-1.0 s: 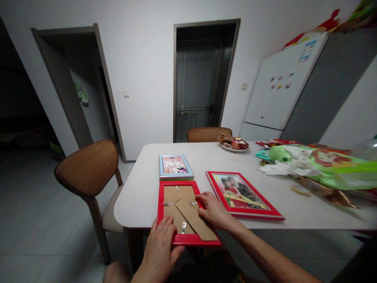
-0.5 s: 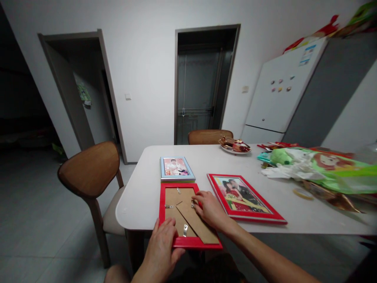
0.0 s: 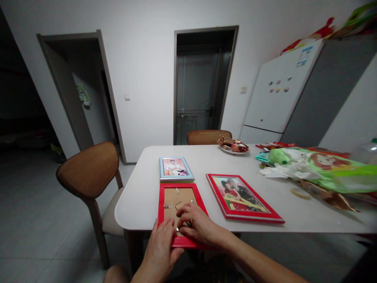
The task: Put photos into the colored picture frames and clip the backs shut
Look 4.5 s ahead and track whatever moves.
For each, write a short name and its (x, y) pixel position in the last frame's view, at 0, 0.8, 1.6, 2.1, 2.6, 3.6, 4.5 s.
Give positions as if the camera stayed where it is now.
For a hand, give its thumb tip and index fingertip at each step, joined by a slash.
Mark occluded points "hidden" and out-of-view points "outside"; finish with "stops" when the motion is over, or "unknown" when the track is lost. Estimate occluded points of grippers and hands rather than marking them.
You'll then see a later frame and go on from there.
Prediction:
brown backing board with stand: (183, 211) (181, 214) (182, 212) (167, 207) (144, 212) (139, 212) (139, 212)
purple portrait photo: hidden hidden hidden (189, 192) (189, 192) (157, 201) (164, 209)
left hand: (177, 250)/(179, 226) (178, 250)/(179, 231) (178, 247)/(178, 226) (156, 209)/(151, 199) (131, 213)/(129, 203) (151, 213)/(148, 197) (160, 233)/(160, 215)
right hand: (182, 229)/(177, 229) (173, 197)/(174, 196) (187, 215)/(181, 202) (176, 208)/(172, 194) (203, 206)/(199, 194) (201, 198)/(200, 186) (186, 205)/(183, 192)

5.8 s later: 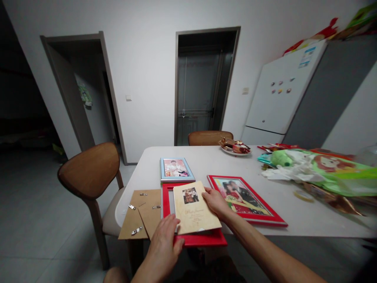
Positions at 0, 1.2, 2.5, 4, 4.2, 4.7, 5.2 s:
brown backing board with stand: (143, 214) (143, 211) (188, 212) (190, 211) (190, 212) stops
left hand: (179, 239)/(179, 220) (136, 235)/(139, 217) (182, 237)/(181, 218) (189, 250)/(186, 233) (188, 250)/(185, 229) (188, 250)/(185, 230) (188, 250)/(185, 232)
right hand: (200, 196)/(193, 190) (146, 235)/(147, 216) (201, 221)/(193, 209) (198, 205)/(198, 209) (198, 205)/(199, 210) (191, 202)/(186, 197) (186, 200)/(185, 203)

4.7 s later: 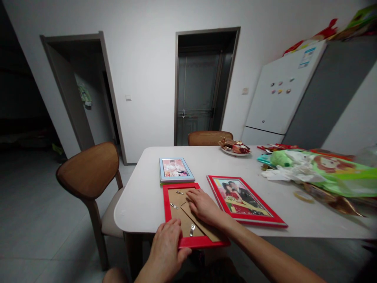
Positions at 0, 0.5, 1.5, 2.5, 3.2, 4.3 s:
left hand: (187, 252)/(184, 231) (187, 252)/(184, 233) (185, 253)/(181, 225) (184, 250)/(181, 223) (180, 247)/(178, 223) (181, 246)/(186, 228)
right hand: (191, 203)/(186, 197) (185, 200)/(185, 204) (172, 209)/(171, 212) (173, 211)/(171, 213) (191, 231)/(186, 236) (202, 209)/(195, 202)

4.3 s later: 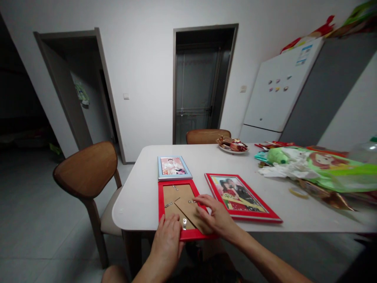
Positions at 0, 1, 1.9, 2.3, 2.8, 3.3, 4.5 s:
red picture frame: (183, 209) (221, 188) (236, 194) (242, 196) stops
purple portrait photo: hidden (221, 187) (235, 192) (241, 194) stops
light blue picture frame: (174, 167) (174, 167) (174, 167) (174, 167) (175, 182) (188, 198) (180, 209)
brown backing board with stand: hidden hidden hidden hidden (157, 197) (187, 196) (179, 208)
pink portrait photo: (173, 166) (173, 166) (173, 166) (173, 166) (175, 180) hidden hidden
left hand: (180, 243)/(185, 225) (208, 205)/(202, 197) (212, 213)/(208, 202) (181, 197)/(176, 193) (176, 189)/(178, 188) (183, 228)/(192, 207) (173, 245)/(175, 235)
right hand: (200, 207)/(194, 199) (235, 187)/(229, 177) unknown

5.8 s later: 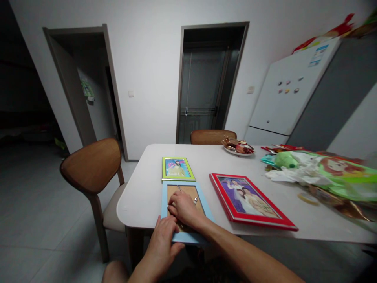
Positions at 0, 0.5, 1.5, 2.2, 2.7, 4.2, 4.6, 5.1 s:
brown backing board with stand: (186, 208) (188, 209) (191, 207) (153, 202) (153, 206) (140, 206) stops
pink portrait photo: hidden hidden hidden (192, 207) (192, 207) (162, 206) (160, 202) (174, 196)
left hand: (179, 244)/(181, 234) (183, 248)/(185, 233) (184, 245)/(188, 230) (145, 204)/(142, 198) (144, 208)/(142, 197) (149, 221)/(148, 209) (167, 228)/(165, 205) (164, 197)/(167, 191)
right hand: (170, 205)/(169, 206) (179, 191)/(181, 193) (190, 208)/(186, 200) (199, 200)/(199, 190) (208, 202)/(206, 187) (196, 201)/(194, 191) (173, 199)/(172, 184) (185, 193)/(184, 185)

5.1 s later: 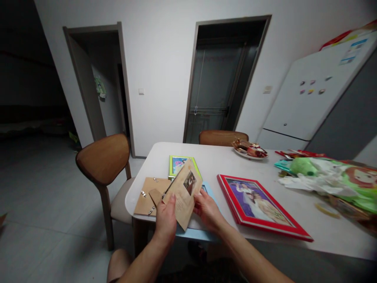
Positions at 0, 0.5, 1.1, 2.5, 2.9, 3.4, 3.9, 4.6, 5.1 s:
light blue picture frame: (197, 212) (197, 212) (197, 212) (197, 212) (197, 212) (190, 208) stops
brown backing board with stand: (154, 197) (154, 197) (154, 197) (152, 193) (192, 209) (189, 208) (190, 208) (189, 208) (187, 206)
pink portrait photo: (181, 193) (199, 204) (196, 204) (195, 207) hidden hidden hidden hidden hidden
left hand: (173, 193)/(176, 187) (182, 222)/(181, 206) (184, 225)/(182, 208) (150, 213)/(149, 197) (190, 230)/(189, 216) (192, 243)/(187, 225) stops
right hand: (193, 192)/(191, 183) (209, 198)/(204, 187) (206, 197)/(201, 188) (164, 209)/(160, 196) (212, 222)/(203, 211) (203, 218)/(196, 207) (202, 204)/(204, 208) (192, 227)/(184, 220) (181, 209)/(174, 209)

